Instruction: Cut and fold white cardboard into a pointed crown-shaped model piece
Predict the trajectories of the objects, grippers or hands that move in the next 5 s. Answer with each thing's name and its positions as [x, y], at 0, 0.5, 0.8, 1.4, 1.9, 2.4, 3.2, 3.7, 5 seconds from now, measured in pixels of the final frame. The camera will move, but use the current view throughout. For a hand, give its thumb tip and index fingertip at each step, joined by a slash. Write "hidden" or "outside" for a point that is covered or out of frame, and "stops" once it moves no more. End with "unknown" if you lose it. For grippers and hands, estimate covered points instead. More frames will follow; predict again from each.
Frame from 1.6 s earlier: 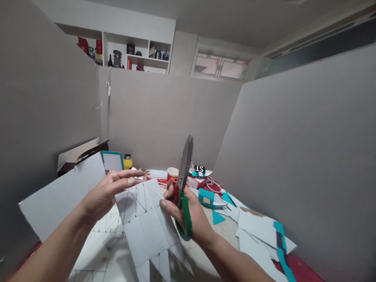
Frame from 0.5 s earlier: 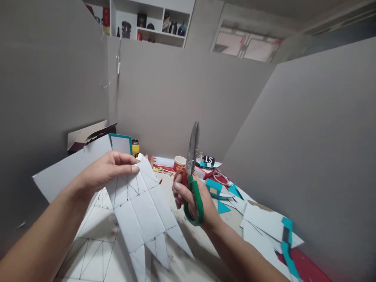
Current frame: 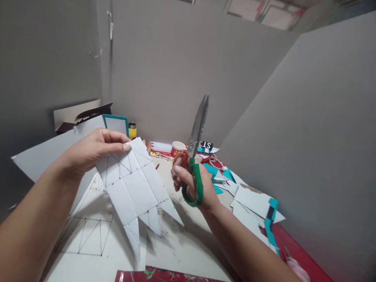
white cardboard with three points: [135, 192] [134, 193] [136, 209] [141, 189] [149, 121] [176, 135] [146, 127] [119, 109] [136, 118]
large green and orange scissors: [192, 153] [188, 155] [187, 157] [205, 145] [237, 143] [215, 159] [218, 147] [173, 164] [164, 173]
left hand: [132, 149]/[135, 148] [130, 149]/[134, 149] [138, 159]/[143, 161] [132, 145]/[136, 143] [118, 124]/[113, 121] [153, 146]/[149, 141] [163, 155]/[164, 150] [143, 136]/[143, 132] [162, 141]/[154, 127]
right hand: [173, 166]/[177, 170] [170, 166]/[173, 169] [169, 170]/[172, 173] [186, 153]/[187, 157] [212, 142]/[208, 147] [182, 161]/[184, 164] [191, 152]/[188, 155] [163, 167]/[158, 172] [158, 181]/[152, 181]

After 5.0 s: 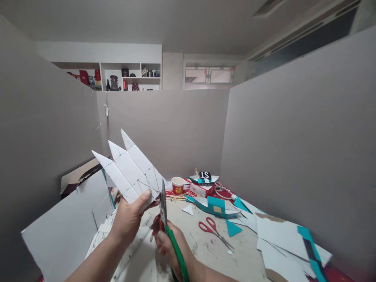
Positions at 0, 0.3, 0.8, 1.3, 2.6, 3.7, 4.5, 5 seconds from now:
left hand: [151, 189]/[146, 175] [149, 190]/[145, 176] [149, 191]/[147, 177] [150, 193]/[150, 188] stops
right hand: [158, 231]/[154, 233] [156, 236]/[152, 235] [156, 237]/[152, 234] [156, 234]/[154, 235] [157, 234]/[158, 244] [156, 232]/[158, 244] [156, 232]/[158, 244] [157, 233]/[156, 240]

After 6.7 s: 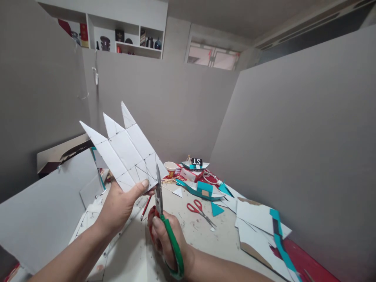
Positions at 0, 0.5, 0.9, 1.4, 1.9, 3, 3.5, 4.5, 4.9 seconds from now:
white cardboard with three points: [125, 151] [124, 151] [126, 152] [131, 156] [132, 155] [135, 156] [133, 154] [102, 139] [99, 139]
large green and orange scissors: [160, 202] [159, 200] [162, 199] [164, 198] [165, 198] [167, 198] [167, 197] [151, 199] [165, 199]
left hand: [149, 178]/[149, 171] [150, 179]/[149, 172] [153, 182]/[150, 174] [153, 184]/[154, 177] [154, 185]/[156, 177] [154, 187]/[156, 178] [153, 186]/[154, 173] [125, 164]/[121, 148] [119, 161]/[119, 148]
right hand: [154, 219]/[150, 232] [153, 219]/[150, 227] [156, 214]/[151, 229] [158, 211]/[150, 226] [158, 211]/[153, 223] [160, 210]/[160, 235] [159, 211]/[156, 226] [149, 227]/[146, 227] [159, 215]/[150, 214]

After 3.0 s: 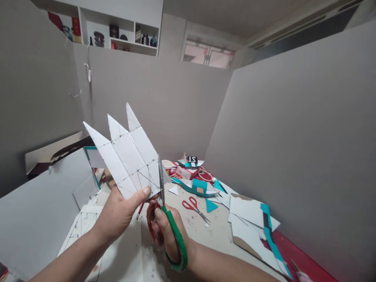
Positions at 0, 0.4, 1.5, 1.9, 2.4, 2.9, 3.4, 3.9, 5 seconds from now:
white cardboard with three points: [129, 155] [128, 154] [94, 138] [91, 139] [112, 147] [117, 149] [110, 142] [112, 140] [103, 135]
large green and orange scissors: [162, 197] [162, 195] [146, 199] [160, 197] [178, 189] [180, 188] [171, 213] [159, 220] [141, 205]
left hand: [149, 187]/[151, 177] [147, 185]/[149, 172] [119, 164]/[115, 148] [112, 161]/[113, 147] [125, 172]/[128, 173] [127, 171]/[131, 172] [123, 168]/[127, 161] [122, 168]/[123, 163] [111, 161]/[114, 154]
right hand: [155, 209]/[156, 233] [154, 210]/[151, 225] [144, 227]/[141, 226] [154, 214]/[145, 213] [164, 197]/[157, 197] [165, 199]/[157, 199] [157, 234]/[149, 214] [146, 242]/[142, 225] [140, 231]/[141, 234]

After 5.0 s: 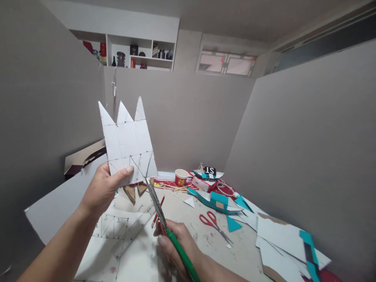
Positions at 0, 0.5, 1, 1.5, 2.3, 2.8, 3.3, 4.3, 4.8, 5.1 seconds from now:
white cardboard with three points: [129, 143] [129, 143] [141, 151] [141, 152] [142, 151] [142, 150] [145, 152] [149, 155] [153, 157] [153, 157]
large green and orange scissors: [159, 211] [157, 211] [161, 211] [161, 210] [162, 211] [162, 212] [162, 211] [166, 209] stops
left hand: [135, 167]/[137, 160] [135, 168]/[136, 161] [145, 176]/[145, 171] [145, 177]/[145, 171] [146, 177]/[145, 169] [146, 177]/[145, 173] [148, 177]/[147, 177] [155, 180]/[153, 181] [158, 183]/[156, 186] [158, 183]/[157, 187]
right hand: [160, 237]/[159, 241] [158, 237]/[164, 248] [159, 235]/[160, 242] [158, 235]/[165, 242] [161, 233]/[170, 246] [160, 233]/[169, 248] [159, 233]/[167, 245] [163, 226]/[172, 240] [164, 225]/[170, 237] [164, 225]/[170, 237]

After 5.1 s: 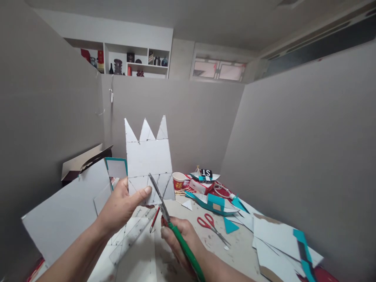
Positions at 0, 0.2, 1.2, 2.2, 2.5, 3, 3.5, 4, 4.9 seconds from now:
white cardboard with three points: [149, 161] [148, 162] [118, 154] [114, 153] [132, 160] [167, 184] [168, 184] [169, 185] [159, 178]
large green and orange scissors: [164, 212] [165, 212] hidden [165, 217] [194, 208] [202, 193] [200, 191] [195, 192] [202, 195]
left hand: [155, 186]/[154, 191] [153, 188]/[153, 189] [126, 164]/[123, 157] [125, 164]/[121, 155] [139, 175]/[135, 164] [168, 196]/[168, 185] [168, 198]/[169, 186] [171, 203]/[173, 193] [163, 195]/[161, 184]

